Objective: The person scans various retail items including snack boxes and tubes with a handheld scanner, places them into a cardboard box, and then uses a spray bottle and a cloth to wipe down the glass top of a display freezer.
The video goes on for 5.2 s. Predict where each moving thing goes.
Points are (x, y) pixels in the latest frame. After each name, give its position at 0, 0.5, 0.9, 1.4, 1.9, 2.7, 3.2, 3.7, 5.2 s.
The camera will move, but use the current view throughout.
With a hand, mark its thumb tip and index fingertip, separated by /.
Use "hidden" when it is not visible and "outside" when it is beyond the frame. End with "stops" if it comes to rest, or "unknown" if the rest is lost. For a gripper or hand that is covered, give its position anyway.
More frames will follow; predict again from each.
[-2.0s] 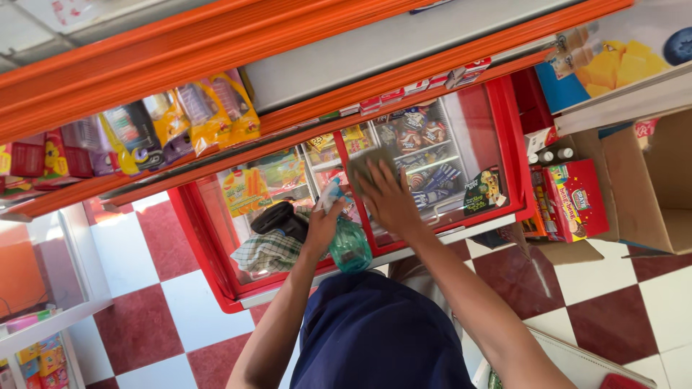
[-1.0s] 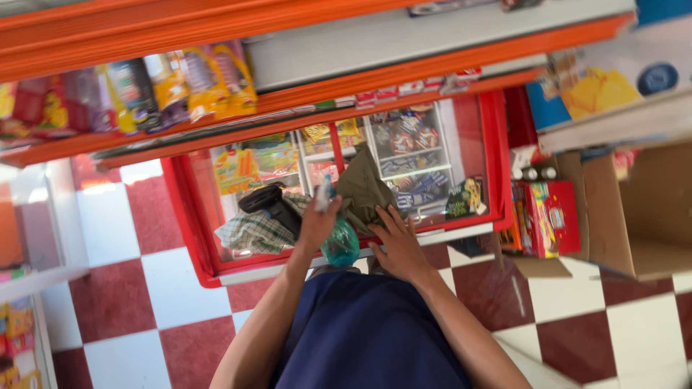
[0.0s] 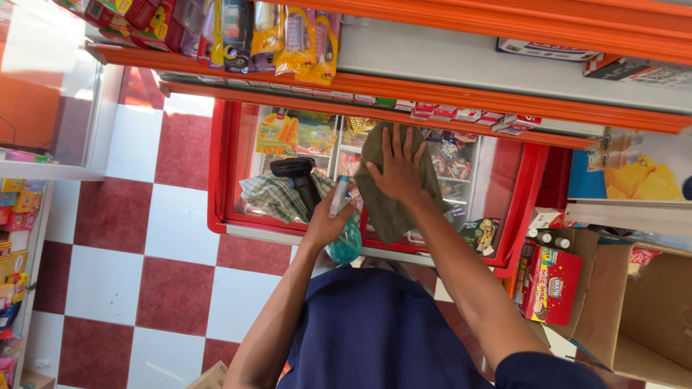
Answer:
teal spray bottle: (344, 236) (353, 239) (366, 242) (366, 246) (385, 255) (423, 272) (401, 269) (391, 276) (410, 278)
olive green cloth: (396, 182) (424, 208) (428, 184) (410, 202) (428, 175) (500, 233) (433, 203) (459, 230) (500, 178)
left hand: (354, 202)/(350, 184) (370, 204)/(363, 186) (385, 204)/(378, 187) (382, 208)/(377, 196) (394, 217)/(383, 194) (446, 236)/(438, 208) (404, 226)/(390, 200) (402, 240)/(386, 211) (441, 246)/(438, 211)
right hand: (368, 167)/(386, 133) (397, 227)/(395, 203) (389, 189)/(407, 163) (416, 228)/(417, 199) (399, 193)/(394, 166) (472, 239)/(489, 210) (402, 221)/(405, 189) (444, 256)/(443, 227) (470, 182)/(495, 151)

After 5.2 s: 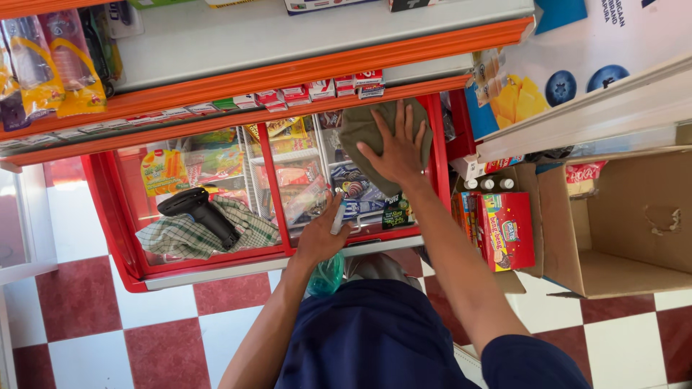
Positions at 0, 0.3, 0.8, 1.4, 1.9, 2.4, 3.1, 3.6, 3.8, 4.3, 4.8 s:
teal spray bottle: (327, 268) (324, 266) (323, 263) (305, 254) (321, 259) (339, 263) (333, 272) (322, 274) (308, 271) (239, 278) (184, 288)
olive green cloth: (385, 140) (376, 160) (390, 165) (325, 179) (400, 145) (406, 201) (410, 185) (409, 219) (384, 226) (309, 227) (232, 212)
black handheld barcode scanner: (200, 212) (200, 212) (200, 212) (200, 212) (200, 212) (200, 212) (200, 212) (200, 212) (200, 212) (200, 212) (168, 211)
green checkered cloth: (199, 234) (199, 234) (199, 234) (199, 234) (199, 234) (199, 234) (199, 234) (199, 234) (199, 234) (199, 234) (157, 225)
left hand: (349, 226)/(338, 193) (345, 223)/(335, 193) (344, 221)/(332, 199) (296, 218)/(273, 187) (322, 225)/(307, 186) (351, 224)/(342, 186) (351, 231)/(349, 195) (341, 236)/(342, 201) (321, 238)/(320, 202) (240, 247)/(238, 222) (183, 256)/(171, 223)
right hand: (357, 154)/(373, 116) (355, 188)/(364, 153) (385, 171)/(404, 135) (303, 212)/(289, 171) (392, 149)/(392, 116) (391, 217)/(402, 183) (398, 195)/(412, 162) (392, 234)/(403, 209) (366, 240)/(371, 222) (291, 243)/(293, 222) (240, 217)/(241, 189)

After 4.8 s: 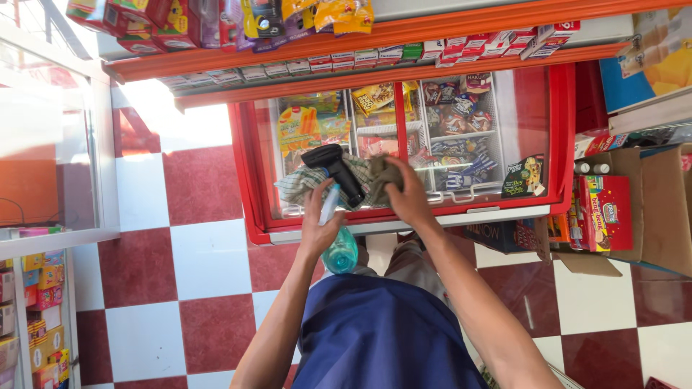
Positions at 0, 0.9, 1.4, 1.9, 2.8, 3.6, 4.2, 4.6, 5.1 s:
teal spray bottle: (338, 246) (394, 211) (461, 250) (508, 268) (517, 194) (574, 194) (535, 193) (533, 196) (542, 198)
olive green cloth: (382, 178) (430, 206) (535, 256) (612, 272) (630, 208) (658, 198) (604, 183) (618, 174) (618, 174)
black handheld barcode scanner: (335, 170) (448, 154) (505, 109) stops
green checkered cloth: (316, 184) (422, 131) (547, 94) stops
bunch of red and white toothpaste boxes: hidden hidden hidden (496, 174) (496, 174) (496, 174) (496, 174) (504, 185) (494, 197)
left hand: (338, 215)/(329, 183) (416, 183)/(433, 154) (480, 231)/(498, 206) (538, 260)/(556, 251) (535, 192)/(547, 193) (593, 183)/(598, 174) (554, 181)/(555, 175) (550, 178)/(549, 172) (557, 181)/(554, 178)
right hand: (390, 183)/(393, 157) (422, 194)/(429, 175) (509, 252)/(517, 235) (564, 267)/(570, 264) (578, 212)/(568, 204) (568, 187)/(575, 182) (538, 195)/(538, 190) (533, 181)/(543, 176) (518, 189)/(522, 169)

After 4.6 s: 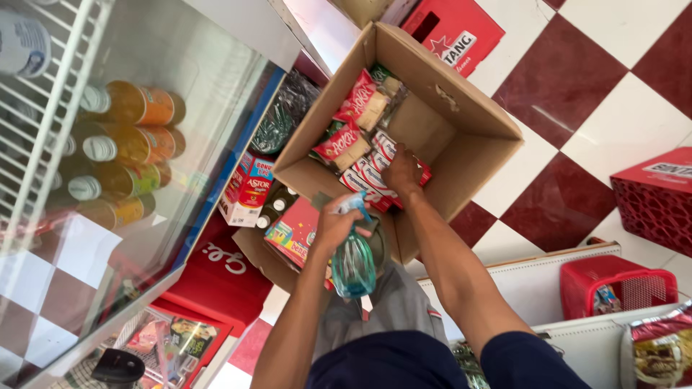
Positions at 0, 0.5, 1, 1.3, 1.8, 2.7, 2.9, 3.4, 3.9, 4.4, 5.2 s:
teal spray bottle: (353, 257) (360, 258) (366, 254) (363, 252) (362, 249) (387, 262) (378, 276) (257, 305) (204, 275) (203, 267) (203, 267)
bunch of red and white toothpaste boxes: (378, 175) (388, 182) (396, 180) (396, 177) (408, 173) (452, 194) (482, 214) (409, 259) (343, 278) (337, 285) (300, 267)
left hand: (359, 214)/(362, 194) (369, 213)/(373, 196) (375, 209)/(380, 192) (373, 208)/(378, 191) (371, 204)/(376, 187) (388, 222)/(392, 207) (380, 245)/(380, 228) (259, 307)/(228, 283) (213, 273)/(177, 253) (221, 296)/(172, 295) (279, 315)/(263, 272)
right hand: (386, 170)/(397, 148) (390, 174)/(381, 144) (398, 178)/(392, 146) (397, 175)/(387, 143) (389, 176)/(389, 165) (454, 209)/(467, 173) (491, 237)/(505, 197) (415, 290)/(418, 250) (341, 307)/(342, 272) (334, 311)/(336, 276) (291, 277)/(302, 246)

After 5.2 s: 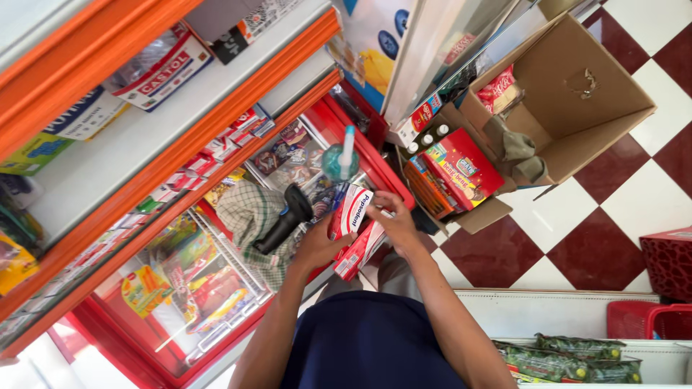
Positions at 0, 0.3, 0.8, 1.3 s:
bunch of red and white toothpaste boxes: (355, 225) (344, 223) (334, 229) (315, 228)
left hand: (354, 238)/(336, 210) (335, 239)/(319, 205) (324, 249)/(313, 220) (316, 253)/(308, 221)
right hand: (369, 210)/(376, 194) (369, 195)/(378, 191) (365, 211)/(369, 208) (322, 213)/(324, 201)

